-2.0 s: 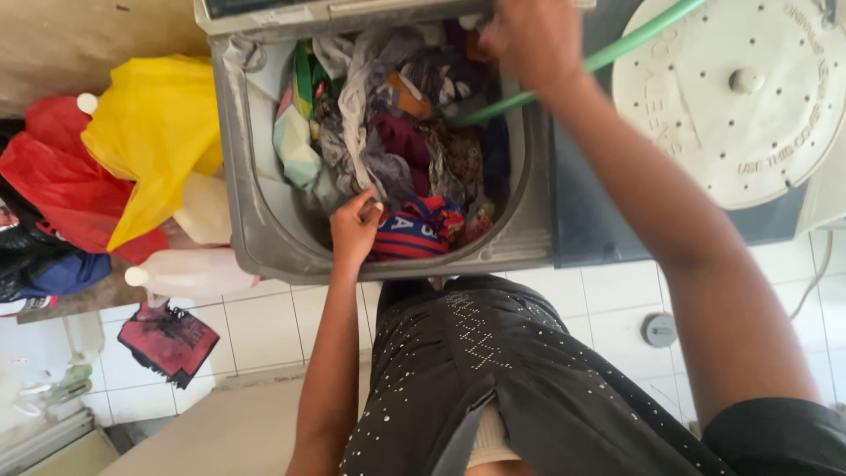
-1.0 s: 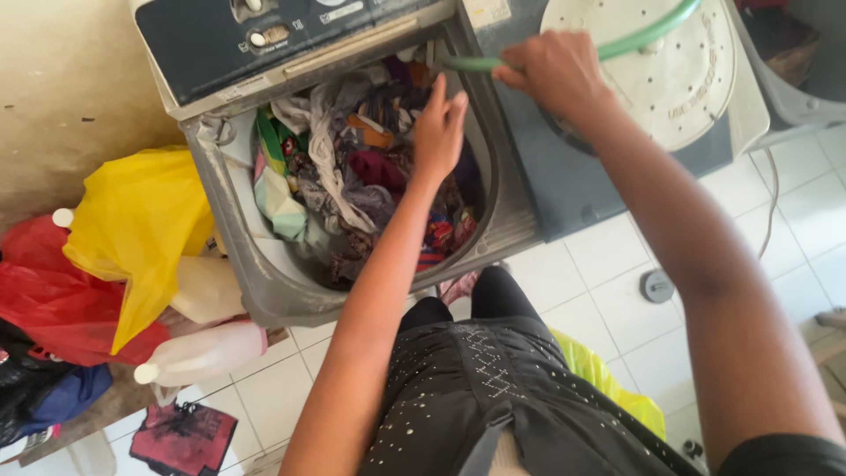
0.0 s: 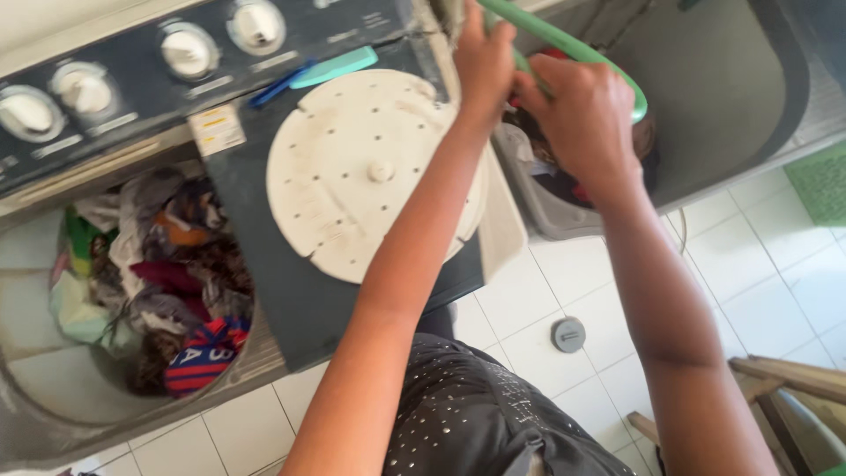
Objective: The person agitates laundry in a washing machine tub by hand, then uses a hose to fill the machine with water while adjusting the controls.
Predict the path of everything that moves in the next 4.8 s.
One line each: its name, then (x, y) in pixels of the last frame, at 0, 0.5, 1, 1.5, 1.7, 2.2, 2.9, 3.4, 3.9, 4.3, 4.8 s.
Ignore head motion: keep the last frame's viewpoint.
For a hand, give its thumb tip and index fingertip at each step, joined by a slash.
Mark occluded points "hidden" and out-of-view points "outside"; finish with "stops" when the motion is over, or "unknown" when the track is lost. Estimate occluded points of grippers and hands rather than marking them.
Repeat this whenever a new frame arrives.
green hose: (582, 50) (604, 20) (519, 16) (375, 85) (364, 76) (370, 77) (346, 65) (352, 69) (357, 78) (233, 253) (233, 253)
left hand: (497, 31)/(482, 3) (498, 133)/(494, 124) (566, 78)/(535, 68) (423, 116)/(427, 141) (380, 88)/(383, 114) (323, 11)/(328, 50) (345, 59)/(350, 86) (353, 70)/(337, 86) (375, 83)/(348, 116) (463, 174)/(451, 195) (487, 220)/(473, 222)
right hand: (512, 82)/(537, 92) (537, 154)/(551, 144) (524, 139)/(520, 135) (464, 212)/(454, 209) (488, 196)/(478, 191) (497, 194)/(490, 191) (500, 192)/(494, 190) (503, 192)/(504, 190) (511, 184)/(510, 182) (523, 162)/(528, 165) (548, 194)/(558, 185)

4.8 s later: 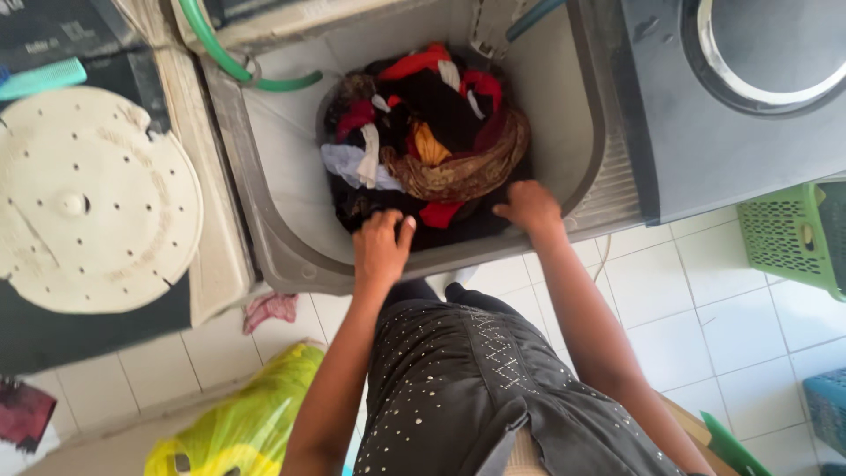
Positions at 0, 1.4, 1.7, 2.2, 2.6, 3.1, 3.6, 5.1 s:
blue hose: (531, 17) (531, 17) (531, 17) (531, 17) (531, 17) (494, 114) (571, 241) (495, 287)
left hand: (409, 219)/(398, 216) (425, 215)/(425, 183) (410, 187)/(402, 160) (211, 53)/(194, 66) (252, 71)/(272, 82) (270, 81)/(282, 87) (342, 60)/(330, 38) (306, 180)/(307, 161)
right hand: (496, 203)/(510, 196) (644, 217)/(654, 205) (616, 192)/(623, 191) (624, 193)/(646, 189) (325, 78)/(316, 36) (275, 105)/(256, 69) (373, 196)/(373, 142) (307, 169)/(314, 160)

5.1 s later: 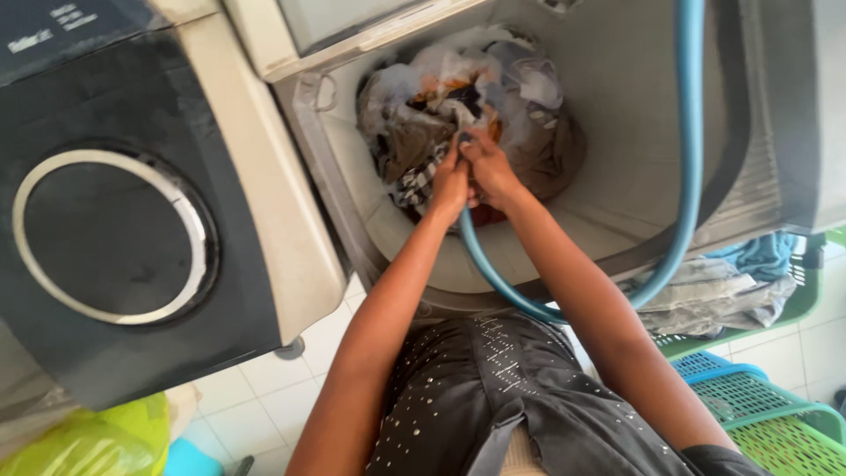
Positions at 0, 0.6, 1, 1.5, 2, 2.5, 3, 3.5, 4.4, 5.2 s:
blue hose: (648, 291) (648, 271) (648, 273) (625, 276) (650, 287) (660, 286) (656, 280) (653, 276) (647, 280) (635, 280)
left hand: (467, 158)/(463, 134) (465, 155)/(461, 150) (460, 185)/(437, 172) (449, 195)/(425, 183) (473, 191)/(447, 180) (475, 197)/(451, 189) (474, 196)/(451, 188) (470, 200)/(449, 193) (473, 201)/(457, 192) (474, 188)/(467, 185)
right hand: (467, 144)/(466, 132) (461, 136)/(461, 128) (458, 153)/(455, 149) (447, 156)/(445, 150) (466, 153)/(459, 154) (472, 164)/(465, 161) (470, 163)/(464, 169) (462, 173)/(458, 180) (465, 178)/(462, 187) (483, 159)/(477, 163)

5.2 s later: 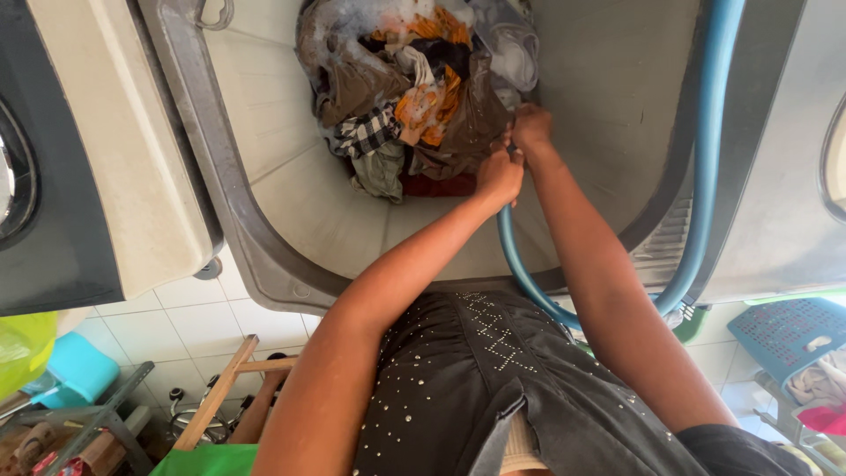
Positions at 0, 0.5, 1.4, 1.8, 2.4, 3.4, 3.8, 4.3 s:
blue hose: (685, 278) (690, 280) (697, 274) (702, 270) (708, 271) (681, 276) (670, 268) (668, 263)
left hand: (520, 150)/(507, 143) (520, 144)/(511, 146) (511, 145)/(491, 132) (519, 137)/(504, 134) (518, 146)/(505, 142) (477, 168)/(472, 178) (467, 165)/(454, 160) (465, 167)/(465, 180)
right hand: (518, 108)/(510, 113) (519, 93)/(510, 98) (498, 90)/(487, 94) (509, 79)/(499, 86) (504, 85)/(494, 86) (446, 128)/(440, 135) (445, 119)/(438, 128) (446, 127)/(441, 140)

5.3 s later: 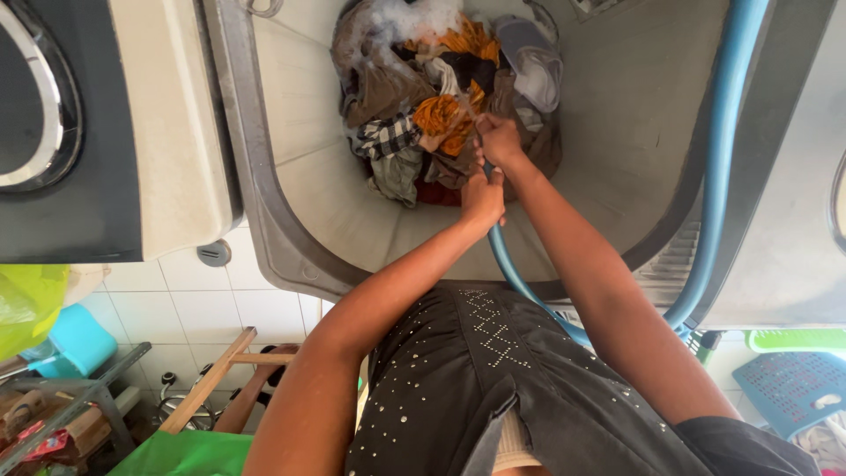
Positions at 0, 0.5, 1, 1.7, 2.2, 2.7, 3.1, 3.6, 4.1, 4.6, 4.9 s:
blue hose: (694, 288) (706, 294) (715, 297) (724, 299) stops
left hand: (499, 170)/(487, 164) (494, 166)/(475, 149) (493, 167)/(472, 156) (496, 167)/(475, 159) (500, 166)/(482, 151) (501, 169)/(477, 154) (505, 172)/(488, 156) (515, 174)/(506, 162) (515, 173)/(507, 163) (517, 174)/(506, 160) (519, 175)/(514, 167)
right hand: (480, 120)/(473, 123) (466, 105)/(457, 100) (461, 110)/(451, 107) (460, 109)/(451, 108) (478, 108)/(469, 106) (479, 109)/(471, 104) (490, 112)/(482, 109) (509, 117)/(505, 114) (510, 120)/(503, 117) (515, 118)/(504, 123) (519, 126)/(509, 133)

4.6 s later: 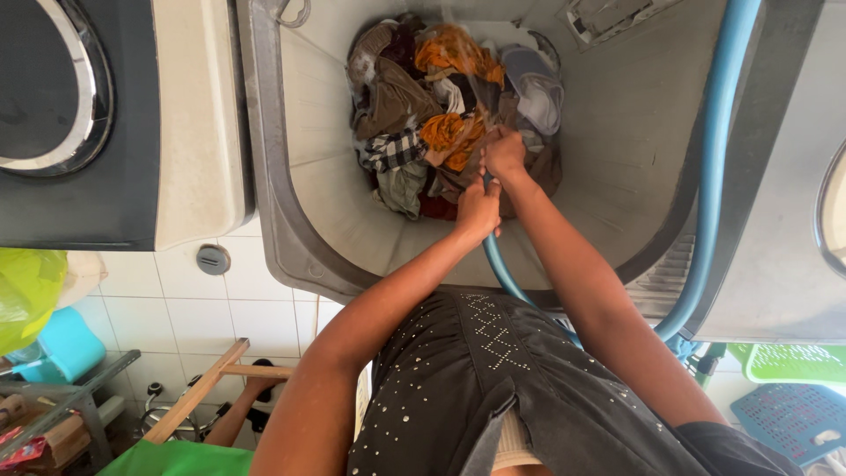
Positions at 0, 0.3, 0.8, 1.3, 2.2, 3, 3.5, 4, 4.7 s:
blue hose: (690, 297) (693, 297) (693, 297) (695, 297) (706, 293) (721, 277) (718, 277) (730, 269) (766, 298)
left hand: (496, 183)/(486, 171) (499, 184)/(494, 178) (504, 185)/(502, 186) (506, 185)/(501, 180) (533, 179)/(535, 195) (547, 181)/(551, 199) (555, 201)/(557, 216) (542, 214)/(542, 231) (505, 229)/(509, 229)
right hand: (494, 131)/(484, 136) (498, 139)/(489, 146) (503, 143)/(495, 152) (506, 143)/(499, 152) (523, 106)/(516, 114) (541, 104)/(537, 112) (550, 154)/(552, 159) (514, 112)/(506, 113) (473, 160)/(465, 158)

